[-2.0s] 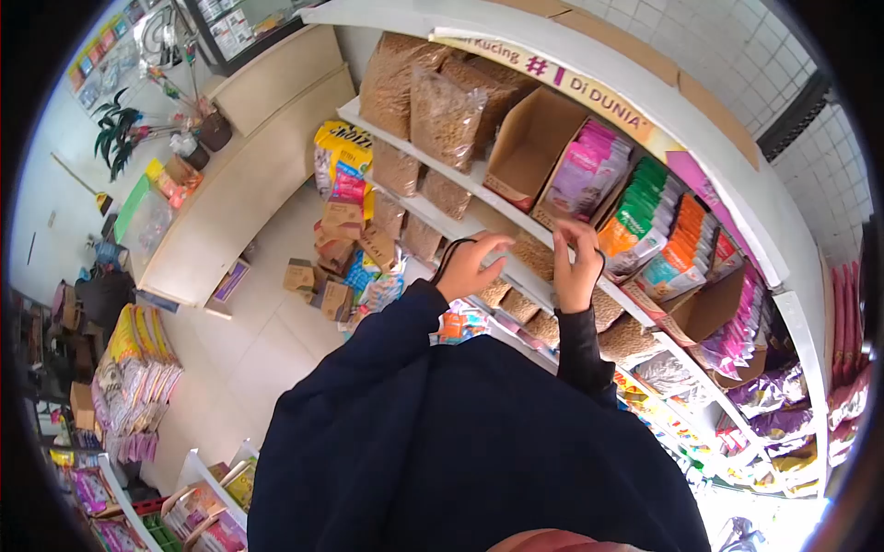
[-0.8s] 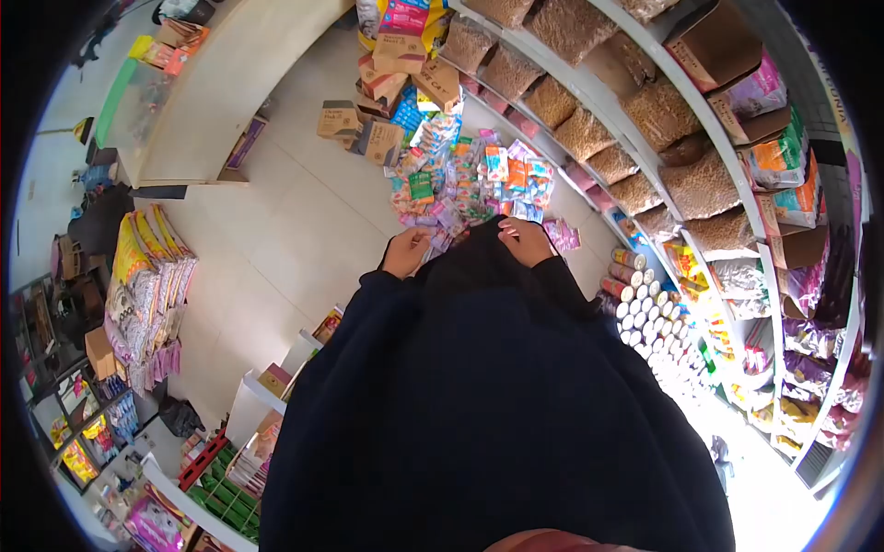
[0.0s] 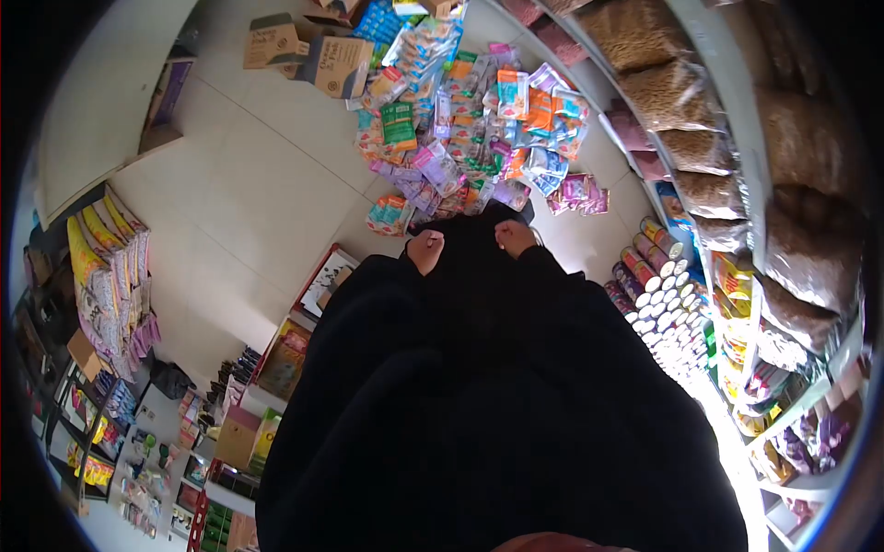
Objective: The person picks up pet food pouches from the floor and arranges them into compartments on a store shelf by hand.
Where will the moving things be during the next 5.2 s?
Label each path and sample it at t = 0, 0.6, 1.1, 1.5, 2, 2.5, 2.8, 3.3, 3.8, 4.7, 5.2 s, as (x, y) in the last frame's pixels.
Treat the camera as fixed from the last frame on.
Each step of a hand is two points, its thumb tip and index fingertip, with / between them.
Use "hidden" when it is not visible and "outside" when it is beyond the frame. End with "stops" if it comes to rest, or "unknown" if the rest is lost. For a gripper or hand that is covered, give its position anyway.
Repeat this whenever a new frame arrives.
pink and lilac cat food pouch: (439, 167) (436, 166) (468, 216) (611, 214) (728, 483) (809, 482) hidden hidden hidden hidden hidden
left hand: (442, 237)/(440, 238) (410, 178)/(422, 180) (457, 237)/(459, 228) (611, 291)/(617, 242) outside unknown
right hand: (497, 231)/(496, 227) (450, 182)/(456, 164) (484, 236)/(488, 228) (608, 307)/(614, 283) outside unknown

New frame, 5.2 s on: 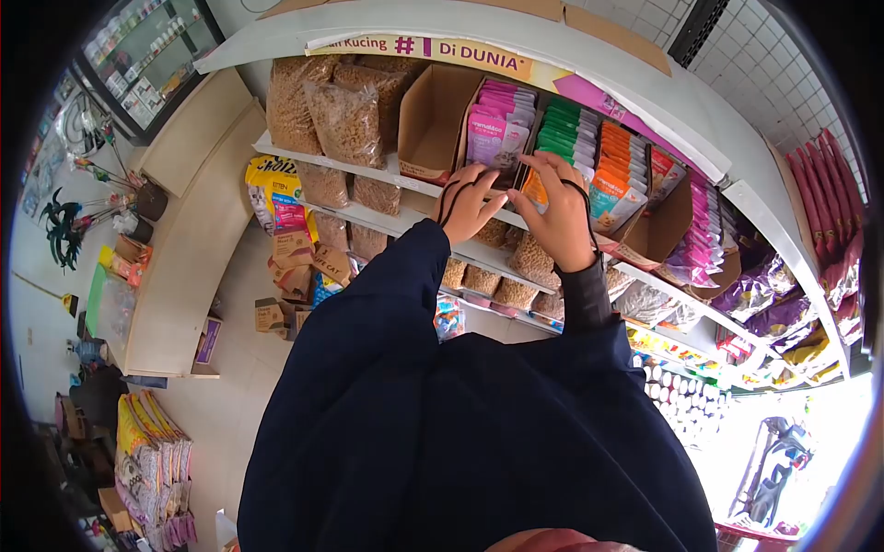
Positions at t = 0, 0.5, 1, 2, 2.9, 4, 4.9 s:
bunch of pink cat food pouches: hidden hidden hidden hidden (398, 395) (423, 409) (423, 392)
left hand: (501, 199)/(493, 173) (431, 227)/(427, 207) (329, 333)/(331, 316) (313, 410)/(316, 397) (394, 407)/(397, 405) (417, 414)/(410, 420) (424, 404)/(417, 406)
right hand: (519, 194)/(530, 160) (489, 250)/(488, 239) (445, 325)/(445, 316) (391, 407)/(387, 398) (427, 396)/(428, 395) (424, 405)/(443, 392) (428, 400)/(429, 396)

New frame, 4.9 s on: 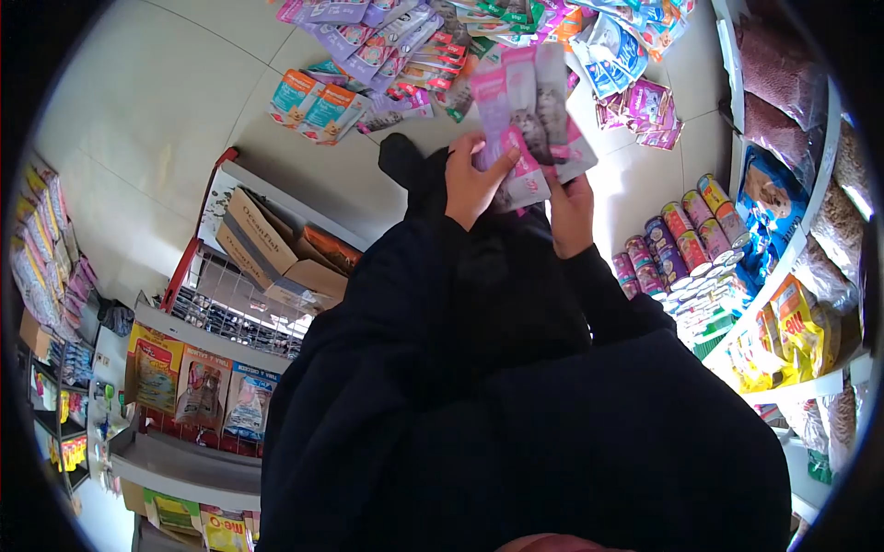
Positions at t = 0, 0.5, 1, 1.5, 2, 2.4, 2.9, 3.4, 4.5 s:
bunch of pink cat food pouches: (530, 121) (422, 26) (449, 24) stops
pink and lilac cat food pouch: (547, 78) (547, 78) (542, 74) (570, 76) (443, 4) outside stops
orange and teal pouch: (331, 113) (331, 113) (331, 113) (331, 113) (331, 113) (331, 113) (352, 118) (489, 134) (553, 0)
orange and teal pouch: (294, 98) (294, 98) (294, 98) (294, 98) (294, 98) (297, 98) (272, 82) stops
blue and pink pouch: hidden hidden hidden hidden hidden (258, 110) (258, 110) (258, 110) (318, 141)
pink and lilac cat food pouch: (395, 110) (395, 110) (395, 110) (395, 110) (395, 110) (395, 110) (395, 110) (395, 110) (349, 126)
left hand: (513, 153)/(480, 134) outside/(368, 0) (408, 111)/(397, 97) (388, 79)/(377, 65) (345, 107)/(336, 101) (305, 118)/(258, 134) (349, 125)/(346, 125) (360, 134)/(342, 126) (340, 138)/(333, 134)
right hand: (544, 168)/(549, 152) (458, 43)/(452, 43) (560, 93)/(573, 96) (589, 113)/(594, 105) (470, 19)/(490, 8) (440, 96)/(439, 85) (385, 137)/(392, 125) (503, 129)/(518, 124) (425, 130)/(435, 120)

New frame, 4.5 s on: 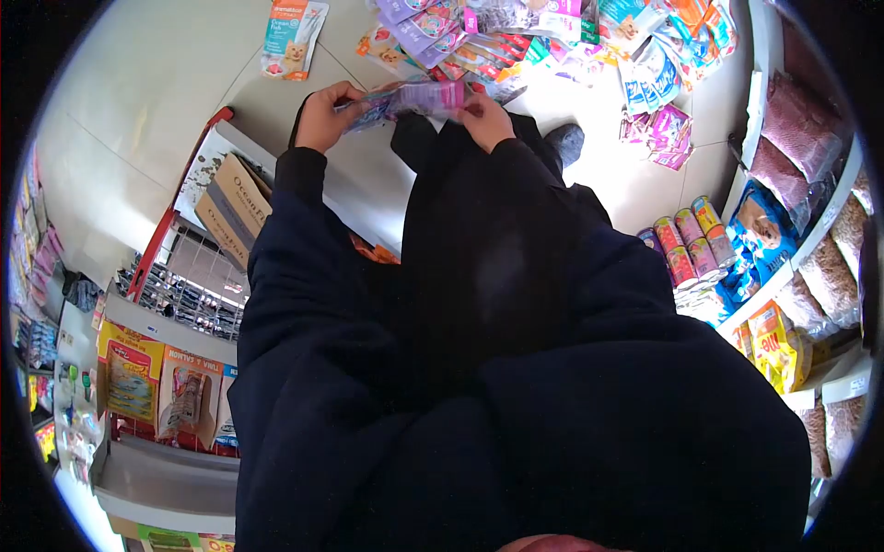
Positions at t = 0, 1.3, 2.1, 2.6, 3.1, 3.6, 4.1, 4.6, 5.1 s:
orange and teal pouch: (293, 39) (293, 39) (349, 71) outside (746, 47) stops
blue and pink pouch: (370, 109) hidden hidden hidden outside stops
pink and lilac cat food pouch: (425, 99) (544, 148) (521, 141) (549, 163) (603, 212) (751, 479) hidden hidden hidden
left hand: (366, 109)/(358, 104) outside (364, 85)/(319, 79) (392, 29)/(384, 24) (645, 54)/(636, 3) outside/(775, 513) unknown
right hand: (453, 115)/(463, 105) (553, 177)/(553, 164) (536, 167)/(534, 151) (565, 199)/(562, 182) (614, 254)/(614, 234) (772, 500)/(767, 505) unknown

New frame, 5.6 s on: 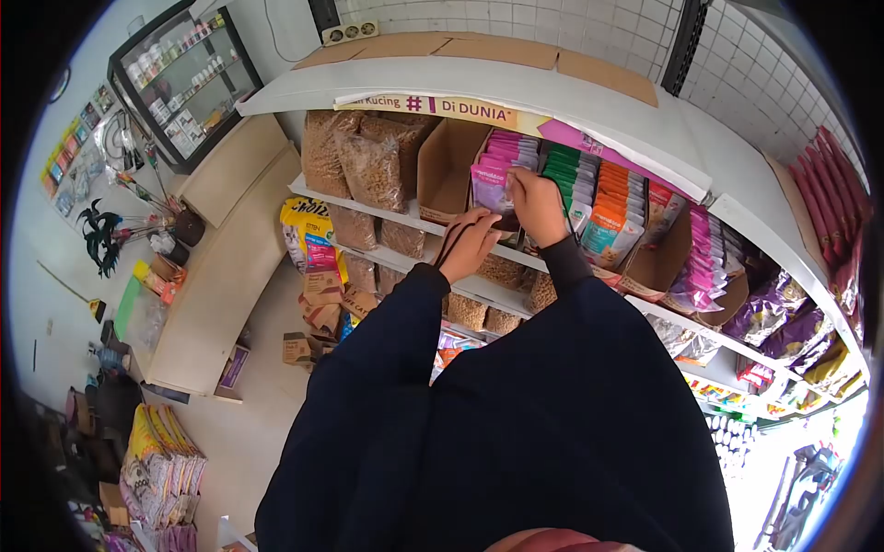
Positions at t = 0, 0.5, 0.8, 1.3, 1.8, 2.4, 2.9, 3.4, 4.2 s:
left hand: (496, 234)/(497, 217) (495, 235)/(498, 217) (500, 244)/(503, 227) (497, 250)/(501, 219) (493, 254)/(496, 218) (382, 341)/(377, 321) (328, 423)/(327, 415) (377, 428)/(377, 426) (399, 408)/(400, 407)
right hand: (514, 182)/(511, 174) (504, 248)/(506, 223) (505, 244)/(508, 229) (505, 247)/(509, 224) (503, 253)/(507, 222) (453, 332)/(452, 322) (397, 414)/(398, 408) (423, 407)/(426, 409) (410, 400)/(412, 392)

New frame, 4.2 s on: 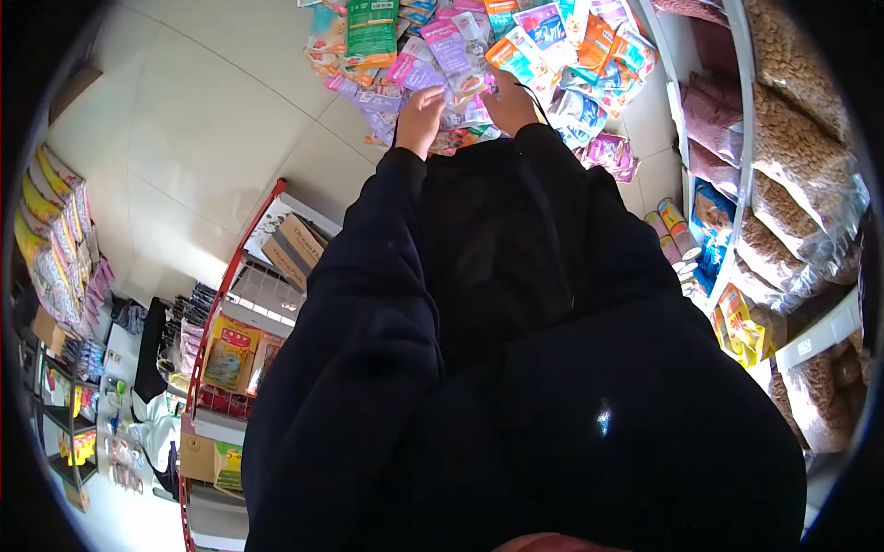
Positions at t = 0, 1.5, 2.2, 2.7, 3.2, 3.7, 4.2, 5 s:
pink and lilac cat food pouch: (457, 54) outside hidden hidden hidden hidden hidden hidden
left hand: (441, 98)/(440, 88) outside unknown
right hand: (481, 92)/(491, 68) outside/(644, 548) unknown

